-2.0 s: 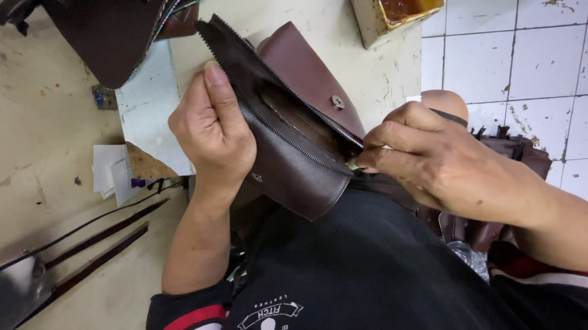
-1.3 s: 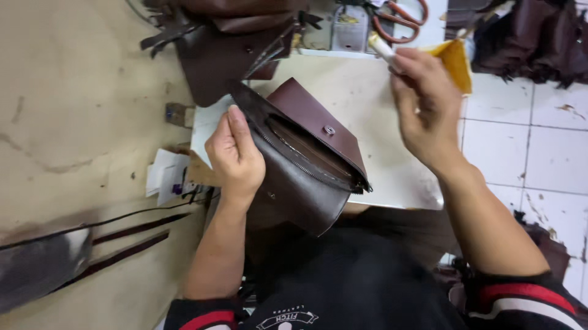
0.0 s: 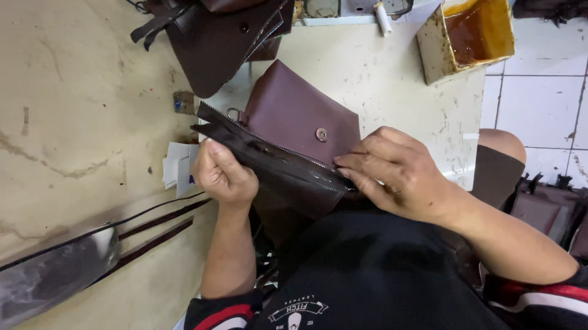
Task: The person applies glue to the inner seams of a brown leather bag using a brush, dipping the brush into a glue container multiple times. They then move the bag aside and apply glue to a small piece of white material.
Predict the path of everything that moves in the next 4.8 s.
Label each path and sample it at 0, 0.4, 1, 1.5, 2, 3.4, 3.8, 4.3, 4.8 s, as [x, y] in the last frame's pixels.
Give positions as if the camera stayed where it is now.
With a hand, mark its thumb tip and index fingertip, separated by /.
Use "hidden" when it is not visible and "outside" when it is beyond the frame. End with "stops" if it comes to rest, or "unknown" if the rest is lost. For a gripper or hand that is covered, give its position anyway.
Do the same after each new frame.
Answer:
brown leather zip pouch: [289, 147] [292, 147] [292, 149] [292, 149] [292, 150] [457, 180] outside outside [509, 238]
left hand: [214, 152]/[226, 175] [218, 154]/[233, 178] [215, 162]/[230, 182] [219, 163]/[236, 184] [218, 164]/[234, 182] [377, 145]/[363, 143] outside outside [469, 161]/[465, 158]
right hand: [342, 177]/[337, 166] [337, 169]/[349, 173] [352, 187]/[345, 174] [341, 173]/[347, 175] [367, 188]/[345, 172] [416, 290]/[388, 254] outside outside [524, 259]/[524, 245]

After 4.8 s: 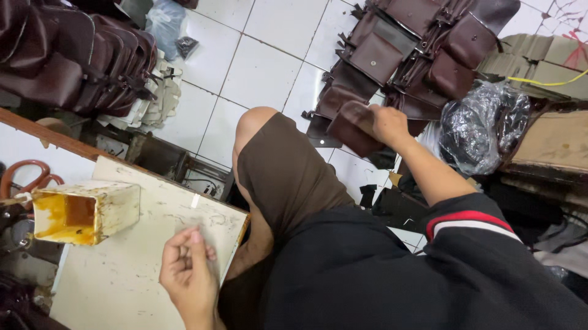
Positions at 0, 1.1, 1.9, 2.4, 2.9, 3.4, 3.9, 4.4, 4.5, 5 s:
small white glue brush: [66, 239] [66, 239] [66, 239] [66, 239] [66, 239] [66, 239] [66, 239] [47, 241] [42, 242] [5, 246]
left hand: [196, 238]/[197, 235] outside/[171, 295] outside outside outside outside outside outside outside outside
right hand: [378, 124]/[368, 116] outside [122, 326]/[141, 319] outside outside outside outside [102, 224]/[73, 227] [95, 223]/[75, 224] outside

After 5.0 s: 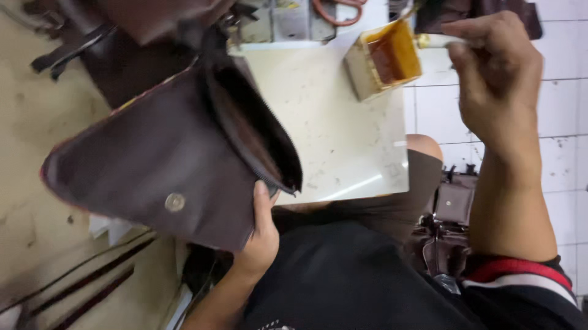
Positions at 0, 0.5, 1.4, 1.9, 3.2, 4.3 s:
brown leather bag with colorful-edged flap: [188, 151] [195, 162] [201, 163] [208, 157] [222, 183] [223, 184]
small white glue brush: [439, 40] [387, 56] [496, 54] hidden [310, 192] [311, 195]
left hand: [268, 194]/[247, 181] [276, 198]/[266, 181] [284, 200]/[275, 178] [293, 195]/[282, 179] [296, 203]/[300, 201] [298, 199]/[300, 198]
right hand: [449, 48]/[444, 38] [391, 49]/[392, 50] [546, 36]/[491, 46] [524, 93]/[514, 95] [313, 182]/[322, 180] [321, 189]/[327, 187]

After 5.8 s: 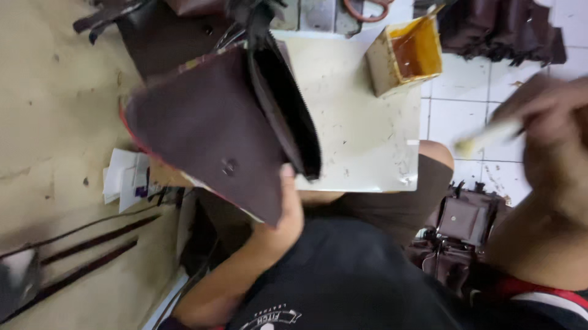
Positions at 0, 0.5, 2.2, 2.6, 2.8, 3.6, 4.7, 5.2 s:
brown leather bag with colorful-edged flap: [230, 124] [288, 106] [342, 114] [326, 109] [322, 110] [323, 115] [320, 113] [317, 114]
small white glue brush: [489, 137] [415, 51] [374, 171] [309, 182] [303, 184] [308, 184] [305, 202] [308, 185]
left hand: [293, 178]/[282, 175] [250, 156]/[251, 130] [285, 153]/[276, 162] [271, 147]/[267, 175] [267, 144]/[266, 173] [264, 153]/[270, 177] stops
right hand: [549, 123]/[505, 131] [413, 47]/[422, 44] [371, 159]/[357, 155] [323, 174]/[315, 174] [314, 180]/[307, 178] [312, 177]/[312, 175] [323, 203]/[312, 203] [314, 181]/[307, 177]

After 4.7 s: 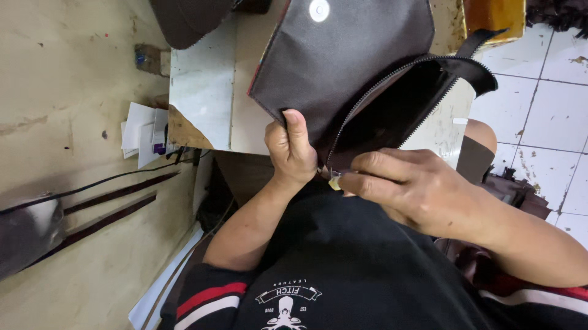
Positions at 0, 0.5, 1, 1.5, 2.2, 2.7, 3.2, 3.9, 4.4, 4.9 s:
brown leather bag with colorful-edged flap: [363, 78] [359, 78] [356, 75] [353, 77] [354, 79] [354, 77] [354, 76] [402, 58] [375, 76] [361, 118]
small white glue brush: [338, 182] [343, 163] [337, 170] [343, 164] [340, 180] [341, 162] [339, 174] [396, 100] [347, 144] [353, 102]
left hand: [292, 119]/[294, 148] [292, 121]/[294, 148] [291, 119]/[292, 146] [288, 120]/[292, 146] [289, 119]/[291, 147] [288, 119]/[291, 146] [288, 116]/[289, 147] [371, 8]/[321, 24] [249, 124]/[218, 88] [274, 120]/[262, 88]
right hand: [360, 185]/[346, 184] [351, 159]/[342, 153] [356, 171]/[343, 171] [361, 159]/[347, 159] [353, 183]/[344, 178] [351, 159]/[345, 157] [362, 165]/[342, 166] [425, 85]/[410, 85] [369, 134]/[353, 134] [392, 98]/[382, 91]

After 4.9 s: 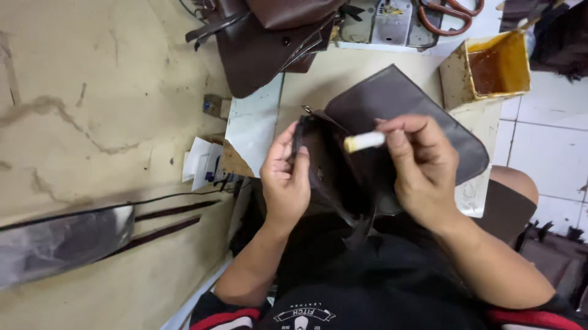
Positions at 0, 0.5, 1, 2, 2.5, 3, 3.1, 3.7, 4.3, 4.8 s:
brown leather bag with colorful-edged flap: [377, 156] [379, 156] [371, 160] [378, 160] [355, 170] [353, 177] [352, 178] [349, 182] [351, 179] [348, 174]
small white glue brush: [366, 141] [430, 99] [485, 64] [440, 135] [320, 124] [314, 125] [314, 130] [312, 139] [312, 144] [301, 113]
right hand: [397, 139]/[390, 134] outside [491, 60]/[486, 56] [470, 136]/[465, 120] [328, 126]/[326, 119] [323, 124]/[320, 119] [322, 128]/[319, 123] [315, 140]/[315, 134] [318, 150]/[317, 141] [316, 114]/[310, 114]

